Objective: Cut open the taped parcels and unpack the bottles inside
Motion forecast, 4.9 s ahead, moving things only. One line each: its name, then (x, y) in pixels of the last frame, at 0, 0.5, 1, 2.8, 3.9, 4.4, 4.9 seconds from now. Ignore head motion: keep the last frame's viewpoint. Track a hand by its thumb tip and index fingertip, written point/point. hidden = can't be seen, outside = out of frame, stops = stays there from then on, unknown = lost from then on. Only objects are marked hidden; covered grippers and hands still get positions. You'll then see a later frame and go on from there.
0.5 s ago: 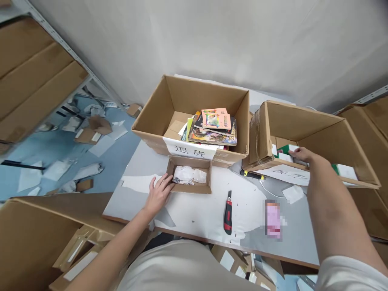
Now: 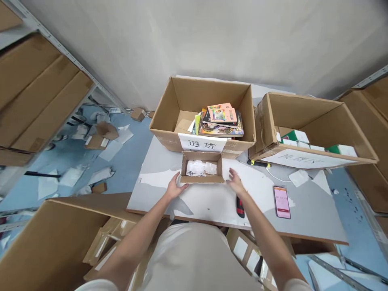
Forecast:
small open carton with white padding: (202, 168) (226, 204) outside hidden hidden hidden hidden
long taped parcel with white label: hidden hidden hidden (142, 212) (108, 249) (79, 271) outside
left hand: (187, 184)/(180, 173) (203, 213)/(202, 199) outside (129, 241)/(128, 247) (74, 290)/outside outside outside

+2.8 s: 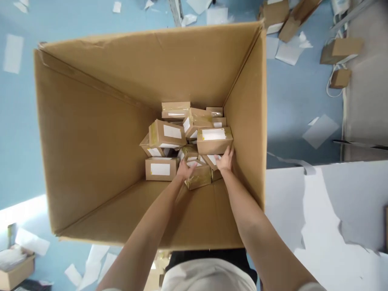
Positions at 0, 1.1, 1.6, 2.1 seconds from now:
long taped parcel with white label: (214, 140) (179, 125) (160, 109) (152, 191)
left hand: (198, 157)/(190, 153) (156, 134)/(148, 123) (132, 119)/(126, 107) (134, 177)/(132, 170)
right hand: (216, 155)/(229, 145) (188, 131)/(194, 120) (172, 118)/(175, 103) (156, 186)/(165, 164)

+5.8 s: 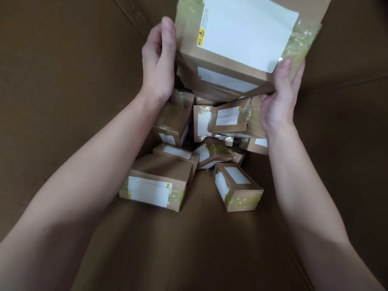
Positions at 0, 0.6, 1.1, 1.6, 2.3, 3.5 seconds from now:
taped parcel with layered white labels: (237, 187) (237, 184) (241, 187) (256, 182) hidden hidden

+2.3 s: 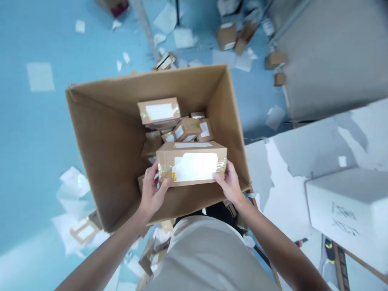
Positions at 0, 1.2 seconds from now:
taped parcel with layered white labels: (192, 163) (274, 156)
left hand: (169, 177)/(159, 159) (303, 185)/(282, 163)
right hand: (215, 175)/(220, 159) (327, 165)/(316, 156)

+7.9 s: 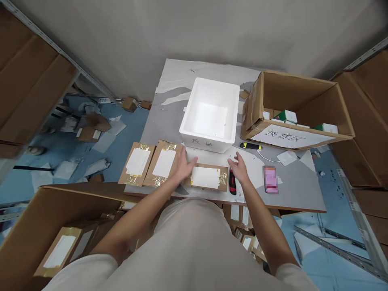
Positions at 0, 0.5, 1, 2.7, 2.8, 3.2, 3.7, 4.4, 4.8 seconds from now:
white foam box: (210, 115) (208, 108) (209, 104) (202, 101) stops
open cardboard bin with 换货区 sign: (295, 113) (295, 113) (295, 110) (270, 105) stops
left hand: (196, 158)/(185, 146) (189, 131)/(184, 125) (190, 124)/(181, 121) (192, 190)/(183, 176) (192, 188)/(186, 174) (191, 182)/(190, 175) (192, 179)/(190, 174) (194, 180)/(191, 171) (193, 174)/(190, 168)
right hand: (229, 160)/(236, 153) (226, 134)/(226, 132) (246, 119)/(253, 113) (225, 191)/(232, 173) unknown

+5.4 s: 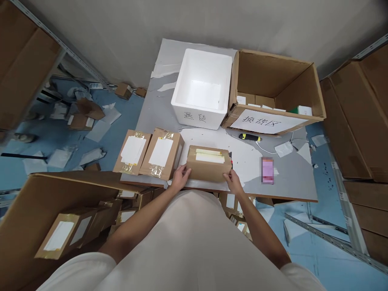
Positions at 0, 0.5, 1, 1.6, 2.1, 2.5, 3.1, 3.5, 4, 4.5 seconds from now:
red and black utility knife: (230, 158) (230, 158) (230, 158) (230, 158) (235, 170) (199, 169) (182, 157) (203, 160) (242, 171) (276, 178)
left hand: (190, 169)/(190, 166) (186, 167)/(188, 165) (191, 175)/(189, 169) (194, 167)/(188, 163) (203, 180)/(207, 173) (198, 176)/(208, 173) (199, 176)/(207, 173) (198, 176)/(207, 173) (198, 176)/(207, 173) (210, 179)/(210, 160)
right hand: (224, 173)/(223, 171) (228, 169)/(224, 171) (224, 178)/(223, 172) (234, 167)/(233, 167) (232, 172)/(237, 165) (221, 170)/(214, 159) (218, 167)/(203, 161) (224, 170)/(209, 163) (256, 173)/(237, 167) (251, 182)/(250, 173)

